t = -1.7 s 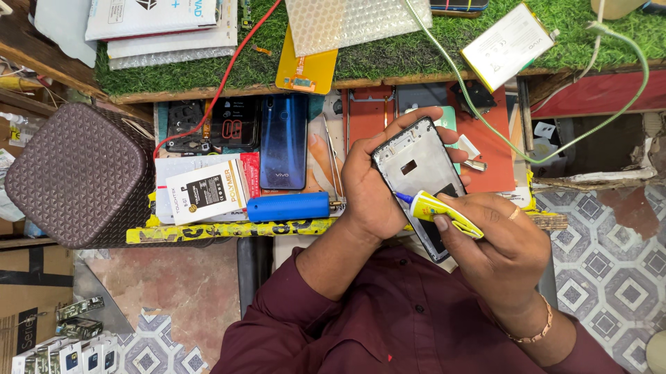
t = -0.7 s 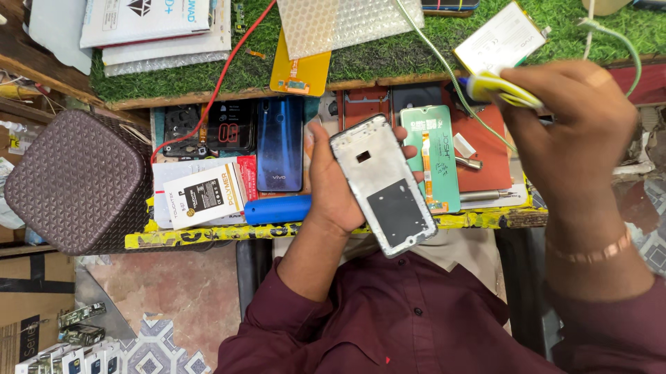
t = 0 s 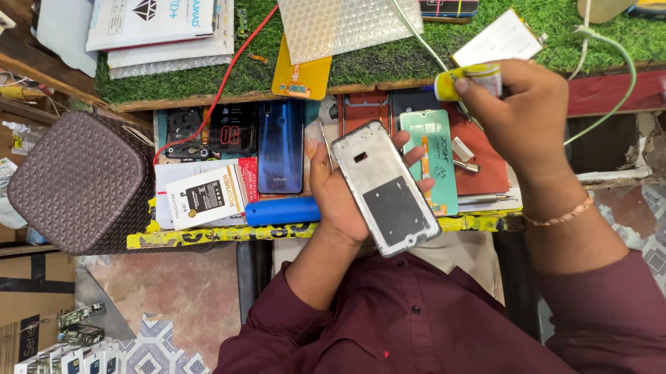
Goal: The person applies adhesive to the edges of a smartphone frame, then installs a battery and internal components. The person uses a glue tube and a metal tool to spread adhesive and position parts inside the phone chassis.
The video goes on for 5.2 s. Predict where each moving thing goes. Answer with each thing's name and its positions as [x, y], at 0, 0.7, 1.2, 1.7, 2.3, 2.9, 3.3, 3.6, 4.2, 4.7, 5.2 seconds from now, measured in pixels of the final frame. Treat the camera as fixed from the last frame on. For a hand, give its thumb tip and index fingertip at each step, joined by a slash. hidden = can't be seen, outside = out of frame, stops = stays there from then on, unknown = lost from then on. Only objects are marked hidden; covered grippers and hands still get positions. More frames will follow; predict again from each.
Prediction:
silver smartphone frame: [385, 188] [388, 175] [401, 175] [405, 175] [404, 176] [400, 173] [398, 168] [398, 166] [401, 165] stops
yellow glue tube: [466, 82] [473, 170] [427, 208] [423, 202] [421, 206] [420, 218] [422, 226] [423, 233] [427, 243] [436, 241] [434, 238]
left hand: [318, 142]/[383, 124] [333, 134]/[403, 125] [352, 138]/[425, 139] [357, 138]/[426, 136] [361, 135]/[428, 137] [357, 133]/[425, 132] [353, 128]/[422, 125] [354, 127]/[421, 123] [355, 125]/[420, 120] [355, 123]/[421, 119] [360, 124]/[427, 121]
right hand: [465, 84]/[464, 77] [466, 178]/[471, 162] [419, 208]/[428, 188] [416, 207]/[425, 186] [416, 208]/[423, 190] [414, 221]/[422, 200] [416, 229]/[424, 209] [417, 236]/[425, 216] [421, 246]/[428, 225] [428, 244]/[435, 225] [428, 239]/[434, 221]

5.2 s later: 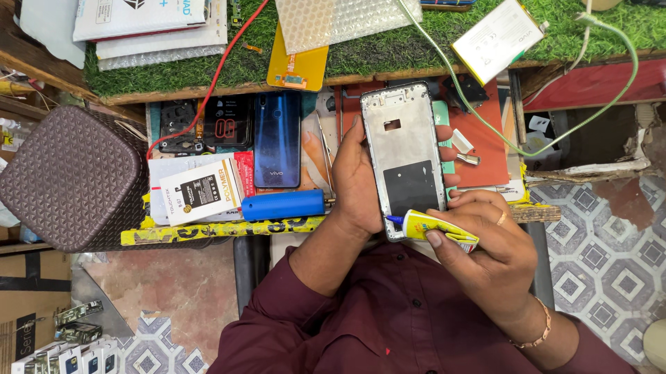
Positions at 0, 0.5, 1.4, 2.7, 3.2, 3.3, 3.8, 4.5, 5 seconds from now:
silver smartphone frame: [404, 160] [404, 160] [405, 159] [404, 157] [405, 158] [406, 160] [406, 161] [355, 133] [367, 147]
yellow glue tube: [435, 231] [434, 232] [435, 233] [435, 240] [437, 237] [437, 235] [442, 222] [469, 129] [471, 88]
left hand: [360, 116]/[427, 113] [361, 116]/[429, 115] [362, 115]/[433, 116] [360, 110]/[426, 111] [363, 110]/[432, 114] [365, 111]/[432, 115] [367, 111]/[431, 113] [304, 104]/[368, 88] [320, 109]/[382, 99]
right hand: [429, 232]/[434, 214] [429, 236]/[436, 216] [430, 236]/[436, 218] [430, 246]/[433, 222] [435, 242]/[434, 222] [435, 240]/[433, 222] [440, 229]/[435, 216] [462, 142]/[468, 129] [466, 89]/[479, 72]

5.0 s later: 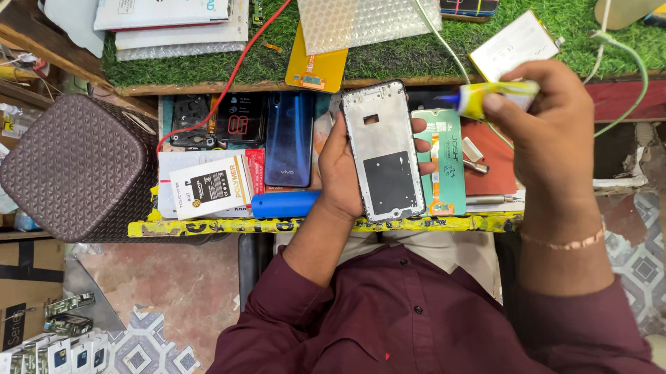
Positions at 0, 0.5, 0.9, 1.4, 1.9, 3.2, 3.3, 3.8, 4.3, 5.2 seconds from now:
silver smartphone frame: [383, 152] [393, 159] [389, 159] [386, 165] [399, 172] [400, 165] [400, 166] [403, 169] [404, 169] [364, 146]
yellow glue tube: [493, 99] [498, 148] [467, 79] [452, 53] stops
small flat metal blade: [471, 150] [471, 150] [471, 150] [471, 150] [474, 147] [386, 222] [397, 219] [395, 196] [381, 206] hidden
left hand: [338, 112]/[401, 105] [345, 116]/[411, 111] [348, 114]/[412, 113] [352, 126]/[409, 112] [371, 127]/[433, 122] [376, 128]/[424, 125] [375, 128]/[424, 125] [378, 129]/[430, 127] [380, 128]/[432, 128] [324, 110]/[377, 83]
right hand: [488, 99]/[502, 83] [491, 169]/[477, 152] [455, 106]/[468, 76] [484, 124]/[489, 117] [471, 158]/[488, 151] [389, 229]/[391, 218] [394, 228]/[396, 216] [399, 208]/[395, 190] [387, 215]/[387, 201] [449, 87]/[456, 79]

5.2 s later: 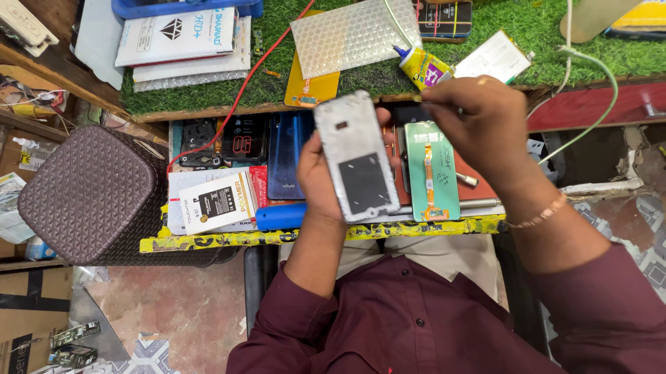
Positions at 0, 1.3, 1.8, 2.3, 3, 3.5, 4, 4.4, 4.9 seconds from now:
silver smartphone frame: [356, 158] [427, 182] [435, 187] [447, 200] [431, 186] [402, 170] [399, 167] stops
small flat metal blade: hidden [411, 223] [475, 220] [540, 213] [517, 172] [465, 181] [439, 208] [424, 206] [419, 223]
left hand: [319, 128]/[364, 103] [404, 141]/[446, 149] [399, 138]/[460, 147] [404, 145]/[471, 153] [388, 144]/[450, 147] [360, 135]/[419, 119] [371, 138]/[399, 116] [371, 141]/[400, 119] [369, 142]/[399, 123]
right hand: [427, 103]/[432, 96] [427, 229]/[425, 217] [484, 247]/[483, 228] [540, 221]/[548, 220] [526, 176]/[530, 171] [480, 179]/[470, 165] [454, 213]/[454, 199] [435, 217]/[437, 205] [437, 231]/[434, 220]

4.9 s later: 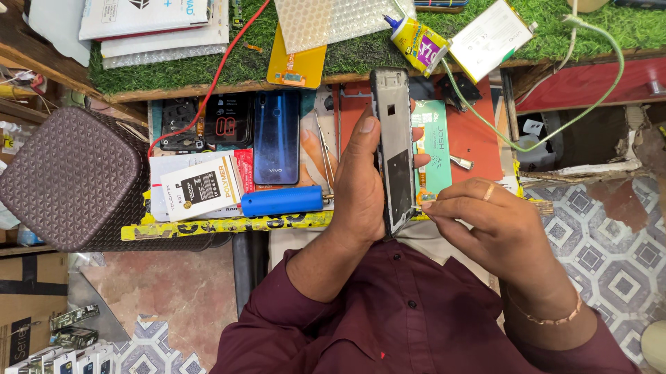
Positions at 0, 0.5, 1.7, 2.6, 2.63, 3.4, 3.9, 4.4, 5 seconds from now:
silver smartphone frame: [394, 152] [405, 159] [393, 159] [397, 159] [397, 159] [334, 142] [366, 158] [430, 198] [489, 195]
small flat metal blade: [418, 208] [432, 173] [454, 169] [432, 179] [432, 177] hidden hidden hidden [486, 143]
left hand: [365, 121]/[399, 100] [376, 124]/[409, 107] [358, 126]/[404, 109] [367, 125]/[410, 116] [368, 125]/[410, 116] [289, 120]/[340, 85] [327, 132]/[382, 102] [409, 163]/[442, 134] [376, 42]/[386, 68]
right hand: [437, 215]/[435, 204] [447, 180]/[448, 168] [471, 172]/[468, 161] [448, 182]/[444, 169] [448, 182]/[443, 168] [402, 75]/[394, 67] [479, 136]/[478, 135] [468, 171]/[464, 105] [533, 171]/[529, 119]

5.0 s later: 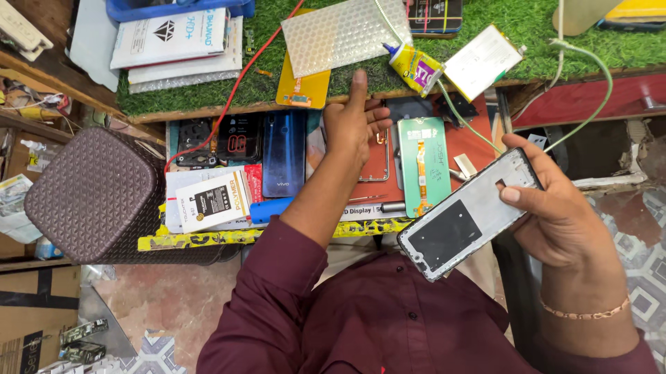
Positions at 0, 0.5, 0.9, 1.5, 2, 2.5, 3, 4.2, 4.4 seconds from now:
silver smartphone frame: [470, 214] [464, 198] [428, 192] [306, 164] [339, 173] [355, 184] [350, 202] [361, 180] [357, 181]
green-backed phone display with flex cable: [425, 166] [425, 166] [425, 166] [425, 166] [422, 171] [419, 172] [464, 171] [444, 213] [437, 209]
left hand: [361, 74]/[372, 96] [374, 116]/[374, 103] [423, 251]/[400, 158] [244, 167]/[285, 109] [289, 174]/[312, 107] [312, 177]/[324, 108] [304, 173]/[345, 117] [338, 177]/[332, 108] [337, 180]/[328, 107]
right hand: [508, 190]/[504, 142] [502, 177]/[488, 148] [467, 177]/[450, 160] [601, 219]/[455, 137] [429, 186]/[454, 143] [430, 186]/[449, 132] [499, 159]/[458, 149] [443, 251]/[498, 179] [439, 251]/[494, 177]

